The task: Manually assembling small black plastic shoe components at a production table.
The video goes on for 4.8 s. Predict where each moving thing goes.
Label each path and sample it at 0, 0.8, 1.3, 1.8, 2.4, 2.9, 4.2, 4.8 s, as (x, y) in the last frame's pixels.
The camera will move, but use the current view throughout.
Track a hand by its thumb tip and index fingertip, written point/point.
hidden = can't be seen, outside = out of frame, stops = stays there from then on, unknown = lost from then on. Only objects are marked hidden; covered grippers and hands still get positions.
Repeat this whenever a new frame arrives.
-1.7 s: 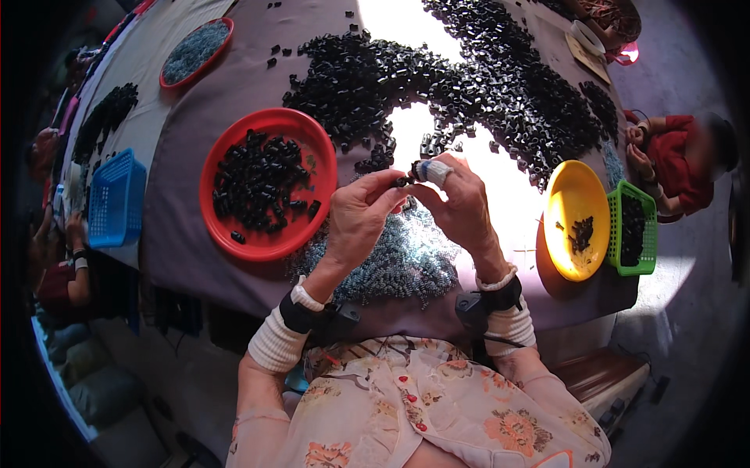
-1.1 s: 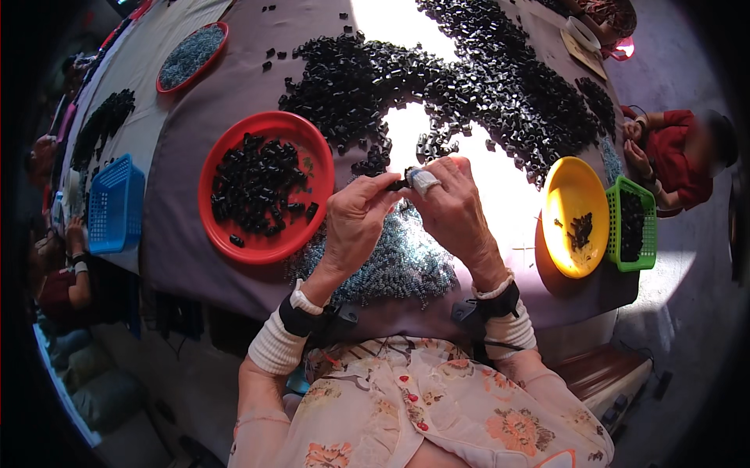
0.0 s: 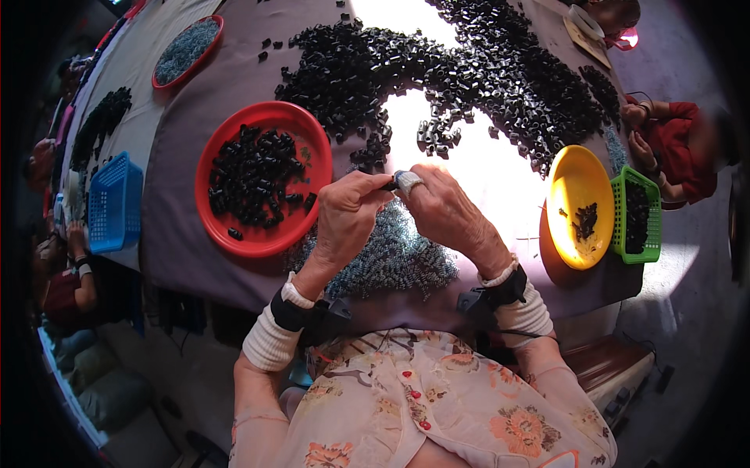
small black plastic piece: (389, 186) (393, 191) (392, 178) (402, 195) hidden hidden hidden hidden
small black plastic piece: hidden hidden hidden hidden hidden (410, 185) (381, 179) (386, 188)
left hand: (384, 195)/(389, 178) (387, 196)/(393, 183) (388, 184)/(395, 178) (387, 187)/(399, 192) (301, 168)/(318, 172) (373, 183)/(378, 182) (371, 181)/(380, 171) (391, 191)/(393, 180)
right hand: (414, 196)/(410, 192) (415, 200)/(411, 196) (396, 194)/(403, 177) (395, 209)/(417, 198) (422, 205)/(423, 197) (422, 202)/(414, 190) (413, 201)/(414, 189) (397, 184)/(398, 177)

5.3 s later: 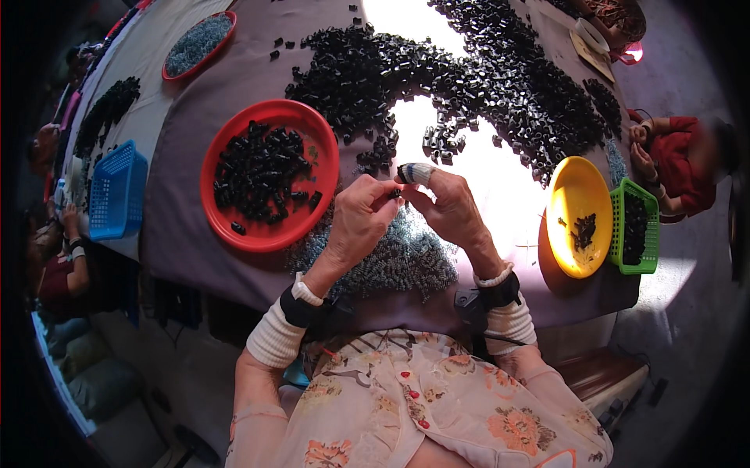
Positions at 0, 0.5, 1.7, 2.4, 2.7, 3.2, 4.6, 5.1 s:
small black plastic piece: (395, 194) (402, 210) (378, 190) (387, 183) (396, 181) (400, 183) (410, 195) (411, 189)
small black plastic piece: hidden hidden hidden (406, 172) (403, 176) (407, 180) (414, 192) (412, 186)
left hand: (395, 201)/(396, 187) (403, 217)/(406, 203) (381, 197)/(383, 189) (389, 192)/(391, 181) (397, 188)/(401, 175) (401, 190)/(404, 178) (404, 205)/(409, 193) (401, 189)/(411, 193)
right hand: (406, 190)/(407, 182) (410, 210)/(406, 194) (421, 188)/(411, 175) (410, 177)/(407, 165) (409, 184)/(411, 177) (415, 188)/(415, 180) (429, 205)/(424, 199) (412, 200)/(423, 191)

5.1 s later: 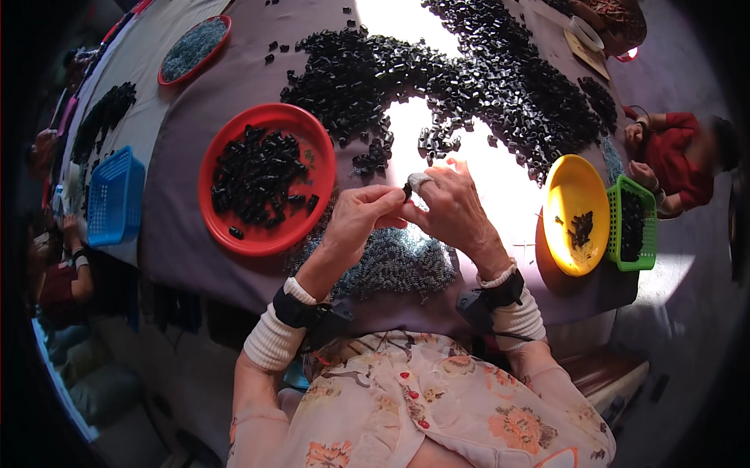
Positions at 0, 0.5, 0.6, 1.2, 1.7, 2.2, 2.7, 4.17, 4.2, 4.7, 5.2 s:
small black plastic piece: (407, 191) (410, 212) hidden hidden hidden hidden hidden hidden hidden hidden hidden
small black plastic piece: (408, 187) (412, 208) hidden hidden hidden hidden hidden hidden hidden hidden hidden
small black plastic piece: hidden hidden hidden hidden (426, 150) (406, 178) (378, 178) (382, 190) (384, 190) (393, 191) (398, 193)
left hand: (397, 191)/(407, 194) (396, 202)/(410, 215) (404, 208)/(417, 223) (389, 207)/(400, 214) (325, 173)/(336, 182) (405, 187)/(404, 169) (375, 182)/(380, 172) (374, 192)/(383, 183) (375, 193)/(384, 183) (385, 194)/(396, 184) (392, 196)/(402, 185)
right hand: (408, 201)/(419, 192) (404, 224)/(423, 213) (405, 228)/(421, 218) (400, 223)/(412, 207) (432, 172)/(429, 161) (413, 178)/(412, 172) (429, 202)/(426, 198) (431, 201)/(435, 189) (430, 203)/(435, 192) (414, 182)/(416, 171) (406, 189)/(403, 181)

